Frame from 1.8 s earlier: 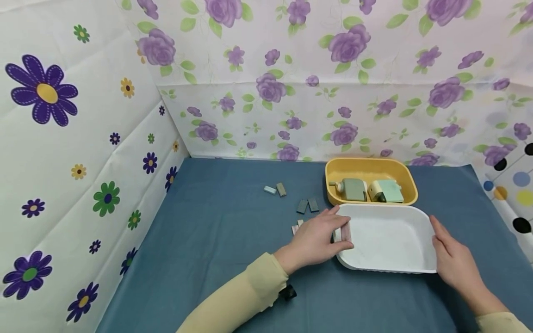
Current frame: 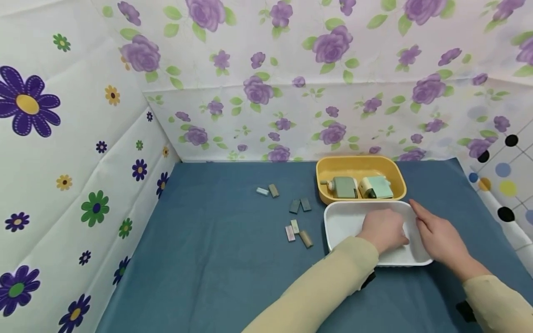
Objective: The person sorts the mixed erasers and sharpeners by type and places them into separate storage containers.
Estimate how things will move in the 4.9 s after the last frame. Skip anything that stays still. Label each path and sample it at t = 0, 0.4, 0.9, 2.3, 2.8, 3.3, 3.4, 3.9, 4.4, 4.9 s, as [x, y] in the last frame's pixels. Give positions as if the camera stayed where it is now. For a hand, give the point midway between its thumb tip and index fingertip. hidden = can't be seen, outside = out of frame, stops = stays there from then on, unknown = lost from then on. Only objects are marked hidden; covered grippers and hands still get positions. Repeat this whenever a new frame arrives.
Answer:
left hand: [395, 239] [391, 240] [389, 235] [395, 246] [391, 234] [357, 214] [346, 212] [317, 216] [309, 233] [306, 235]

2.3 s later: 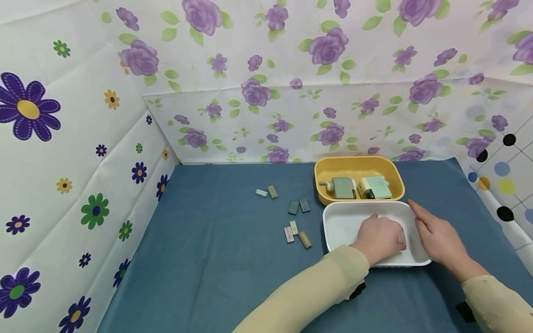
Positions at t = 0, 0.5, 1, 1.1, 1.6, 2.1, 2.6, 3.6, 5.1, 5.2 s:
tan eraser: [305, 240] [305, 240] [305, 240] [305, 240] [305, 240] [305, 240] [306, 240] [302, 231] [305, 221] [307, 220]
left hand: [394, 246] [389, 234] [355, 214] [344, 213] [315, 217] [308, 234] [305, 236] [303, 227] [307, 217] [309, 216]

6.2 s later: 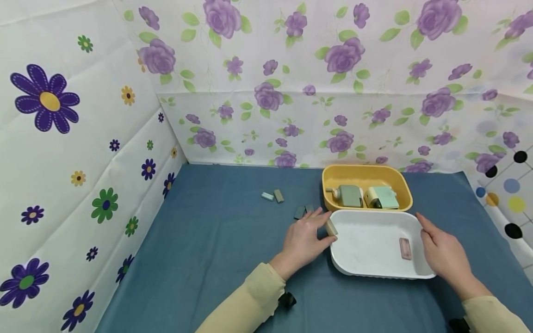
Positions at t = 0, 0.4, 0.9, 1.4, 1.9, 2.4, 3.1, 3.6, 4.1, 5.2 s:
tan eraser: [331, 228] [331, 228] [343, 233] [361, 247] [378, 247] hidden hidden hidden hidden [399, 247]
left hand: [328, 222] [330, 224] [342, 230] [360, 245] [377, 246] [383, 250] [392, 247] [399, 252] [399, 254] [392, 248]

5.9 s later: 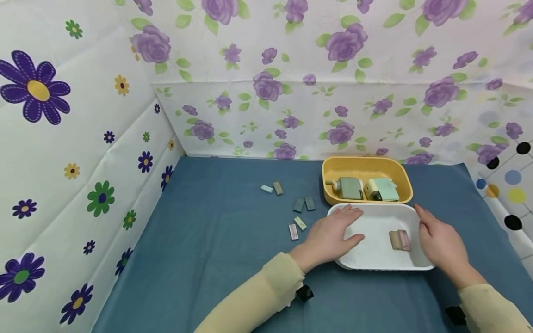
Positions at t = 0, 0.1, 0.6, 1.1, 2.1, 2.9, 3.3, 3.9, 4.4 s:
light pink eraser: [293, 232] [293, 232] [293, 232] [293, 232] [292, 229] [291, 223] [292, 219] [301, 214] [320, 213]
left hand: [358, 222] [350, 219] [317, 210] [297, 218] [291, 228] [290, 221] [291, 217] [301, 212] [318, 212]

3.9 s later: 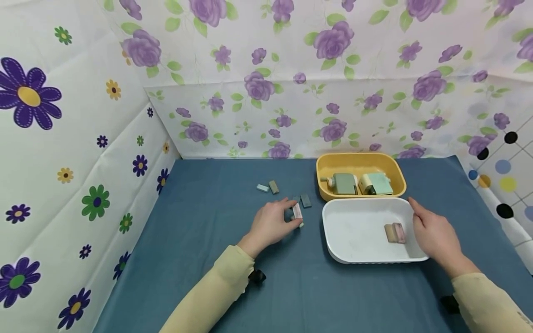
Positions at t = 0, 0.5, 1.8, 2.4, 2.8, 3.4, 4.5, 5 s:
light pink eraser: [297, 211] [315, 209] [338, 216] [349, 218] [358, 220] [363, 221] [381, 231] [383, 232]
left hand: [296, 210] [313, 208] [336, 215] [347, 217] [356, 219] [361, 220] [372, 236] [374, 237]
right hand: [404, 202] [404, 203] [404, 203] [404, 203] [403, 202] [402, 196] [396, 191] [399, 195]

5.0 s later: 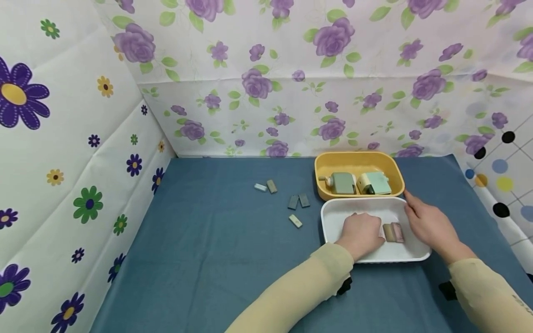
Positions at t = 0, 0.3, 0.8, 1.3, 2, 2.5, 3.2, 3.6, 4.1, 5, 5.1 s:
pale green eraser: [296, 221] [296, 221] [296, 221] [296, 221] [296, 221] [296, 221] [295, 222] [294, 222] [294, 222] [302, 216] [305, 214]
left hand: [373, 236] [370, 233] [356, 213] [293, 204] [291, 218] [292, 225] [292, 226] [291, 227] [292, 225] [301, 213] [304, 212]

